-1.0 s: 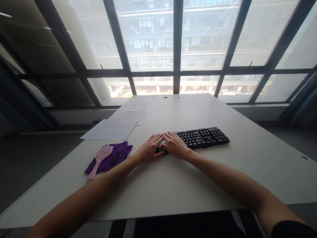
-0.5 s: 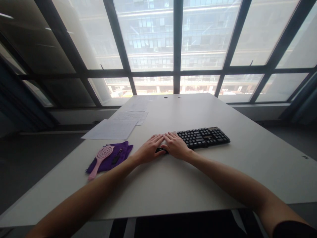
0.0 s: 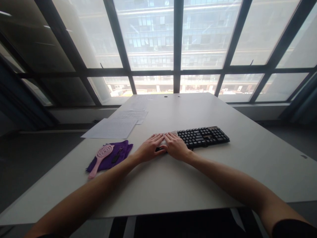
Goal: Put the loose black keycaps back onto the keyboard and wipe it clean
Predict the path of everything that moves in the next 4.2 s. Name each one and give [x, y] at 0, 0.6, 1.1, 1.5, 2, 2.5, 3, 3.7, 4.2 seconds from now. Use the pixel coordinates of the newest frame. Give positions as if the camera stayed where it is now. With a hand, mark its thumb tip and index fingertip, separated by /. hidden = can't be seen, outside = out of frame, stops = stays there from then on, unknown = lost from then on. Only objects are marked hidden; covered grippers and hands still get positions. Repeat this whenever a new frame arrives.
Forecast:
left hand: [165, 151]/[167, 136] [165, 151]/[167, 136] [164, 149]/[167, 137] [164, 150]/[168, 140] [164, 146]/[169, 139] [163, 147]/[167, 139] [163, 147]/[167, 138] [165, 147]/[169, 138] [164, 149]/[168, 143]
right hand: [160, 146]/[163, 135] [160, 146]/[164, 135] [161, 146]/[164, 136] [160, 146]/[164, 139] [162, 145]/[163, 137] [161, 146]/[164, 137] [161, 146]/[164, 137] [161, 146]/[164, 137] [164, 143]/[165, 143]

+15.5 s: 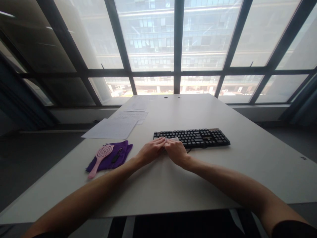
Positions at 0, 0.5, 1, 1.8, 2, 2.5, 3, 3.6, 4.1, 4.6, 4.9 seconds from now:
left hand: [164, 147]/[169, 143] [162, 143]/[166, 141] [160, 142]/[162, 143] [165, 148]/[168, 139] [165, 149]/[168, 138] [164, 150]/[168, 139] [164, 150]/[168, 139] [165, 149]/[169, 140] stops
right hand: [168, 146]/[165, 144] [165, 144]/[166, 146] [166, 144]/[167, 145] [164, 144]/[166, 136] [164, 145]/[167, 136] [164, 146]/[167, 138] [163, 145]/[165, 139] stops

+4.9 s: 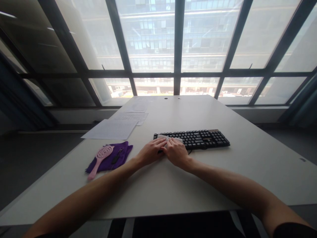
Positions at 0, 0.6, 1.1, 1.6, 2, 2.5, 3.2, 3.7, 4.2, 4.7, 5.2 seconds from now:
left hand: [165, 151]/[170, 142] [166, 152]/[171, 144] [165, 151]/[170, 143] [166, 152]/[170, 144] [165, 152]/[170, 149] [164, 153]/[171, 148] [166, 150]/[170, 148] [166, 150]/[169, 150] [167, 150]/[169, 151] [161, 150]/[161, 153] [162, 148]/[164, 150]
right hand: [162, 147]/[166, 141] [161, 148]/[166, 143] [161, 148]/[166, 142] [161, 148]/[166, 143] [160, 152]/[166, 144] [166, 151]/[167, 144] [169, 149]/[167, 145] [169, 148]/[167, 146] [169, 149]/[167, 148] [164, 152]/[161, 149] [167, 150]/[165, 148]

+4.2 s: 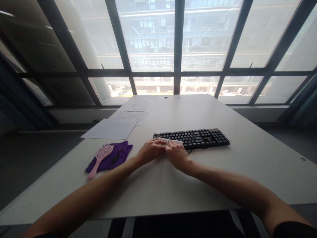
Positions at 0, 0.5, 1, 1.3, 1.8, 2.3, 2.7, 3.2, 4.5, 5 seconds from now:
white wipe: [168, 142] [163, 143] [165, 143] [166, 142] [164, 141] [165, 145] [166, 144] [166, 134] [167, 137] [168, 138]
left hand: [167, 149]/[169, 150] [161, 149]/[161, 152] [162, 148]/[164, 149] [163, 149]/[168, 144] [162, 145]/[164, 139] [159, 141]/[160, 143] [162, 141]/[162, 138] [167, 143]/[169, 134] [165, 147]/[169, 138] [167, 150]/[170, 140]
right hand: [169, 149]/[167, 148] [164, 152]/[161, 148] [167, 149]/[165, 148] [166, 149]/[167, 145] [162, 149]/[164, 140] [166, 141]/[168, 142] [167, 138]/[169, 142] [164, 138]/[163, 133] [161, 149]/[165, 136] [161, 154]/[166, 139]

